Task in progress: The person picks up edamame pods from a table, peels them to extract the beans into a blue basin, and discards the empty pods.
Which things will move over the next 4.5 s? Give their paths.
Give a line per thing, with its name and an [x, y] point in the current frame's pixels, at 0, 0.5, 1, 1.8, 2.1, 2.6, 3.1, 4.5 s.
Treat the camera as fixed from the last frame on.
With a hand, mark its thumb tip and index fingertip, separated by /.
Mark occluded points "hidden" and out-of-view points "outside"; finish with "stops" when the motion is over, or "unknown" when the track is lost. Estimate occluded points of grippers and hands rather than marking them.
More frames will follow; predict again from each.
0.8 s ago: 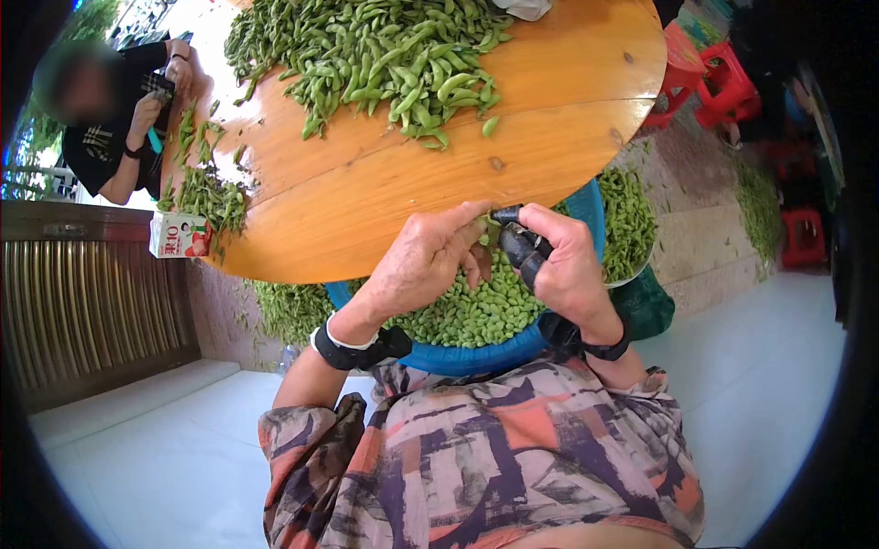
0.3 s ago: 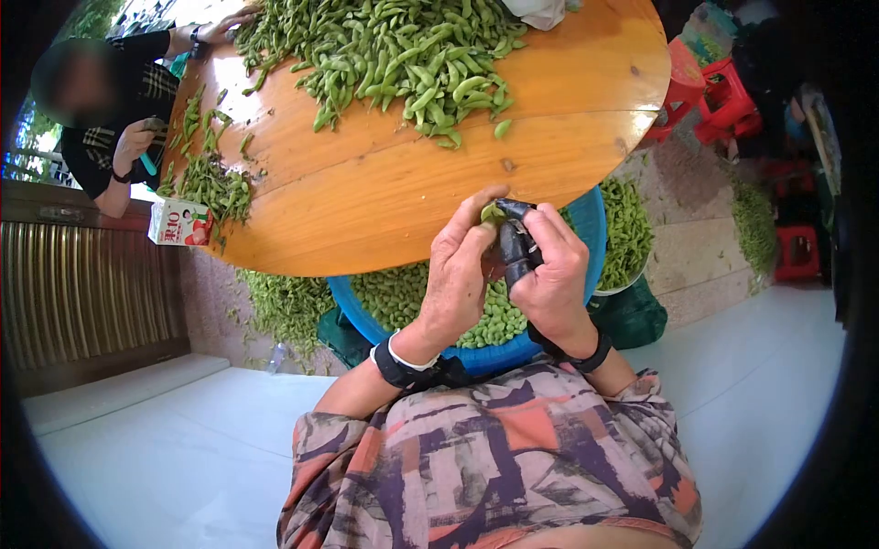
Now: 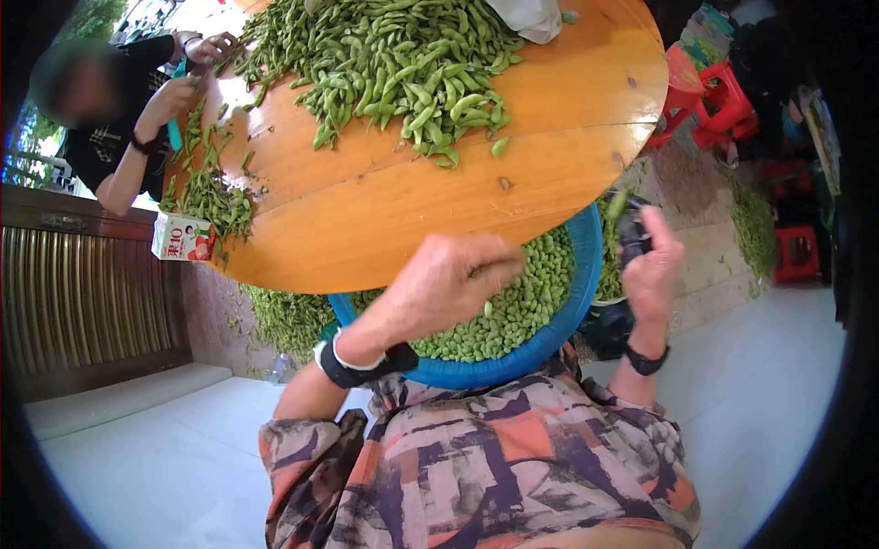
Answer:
green edamame pod: [500, 145] [505, 148] [495, 229] [490, 271] [488, 285] hidden hidden hidden
left hand: [510, 273]/[518, 265] [501, 158]/[500, 143] [484, 235]/[467, 220] [470, 298]/[480, 285] [469, 298]/[476, 287] [460, 111]/[454, 93] [432, 136]/[439, 124] [489, 247]/[488, 230]
right hand: [638, 245]/[627, 207] [615, 230]/[605, 207] [518, 240]/[493, 235] [552, 283]/[529, 247] [512, 296]/[497, 264] [671, 228]/[671, 199] [576, 215]/[564, 187] [523, 272]/[510, 256]

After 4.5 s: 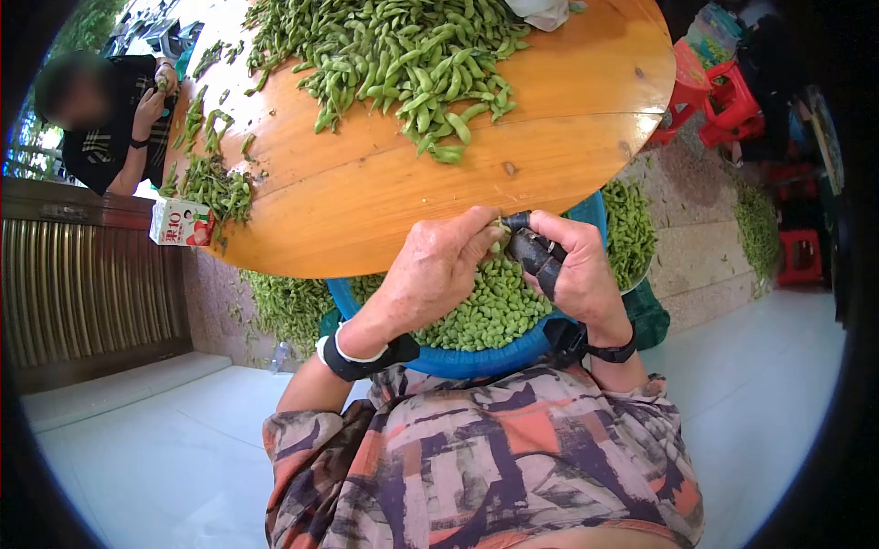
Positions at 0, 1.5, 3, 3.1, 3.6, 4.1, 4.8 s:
green edamame pod: [499, 233] [505, 215] hidden hidden hidden hidden hidden
green edamame pod: hidden hidden [471, 125] [480, 131] [494, 192] [501, 228] [503, 220]
short green edamame pods: hidden hidden [459, 158] [474, 169] [474, 175] stops
left hand: [494, 232]/[493, 214] [494, 224]/[501, 221] [462, 132]/[475, 113] [466, 136]/[470, 118] [485, 197]/[485, 199] [485, 224]/[497, 227] [487, 220]/[501, 225]
right hand: [529, 258]/[516, 242] [519, 227]/[505, 209] [623, 211]/[618, 183] [593, 211]/[579, 183] [517, 215]/[502, 189] [532, 221]/[506, 219] [532, 221]/[511, 218]

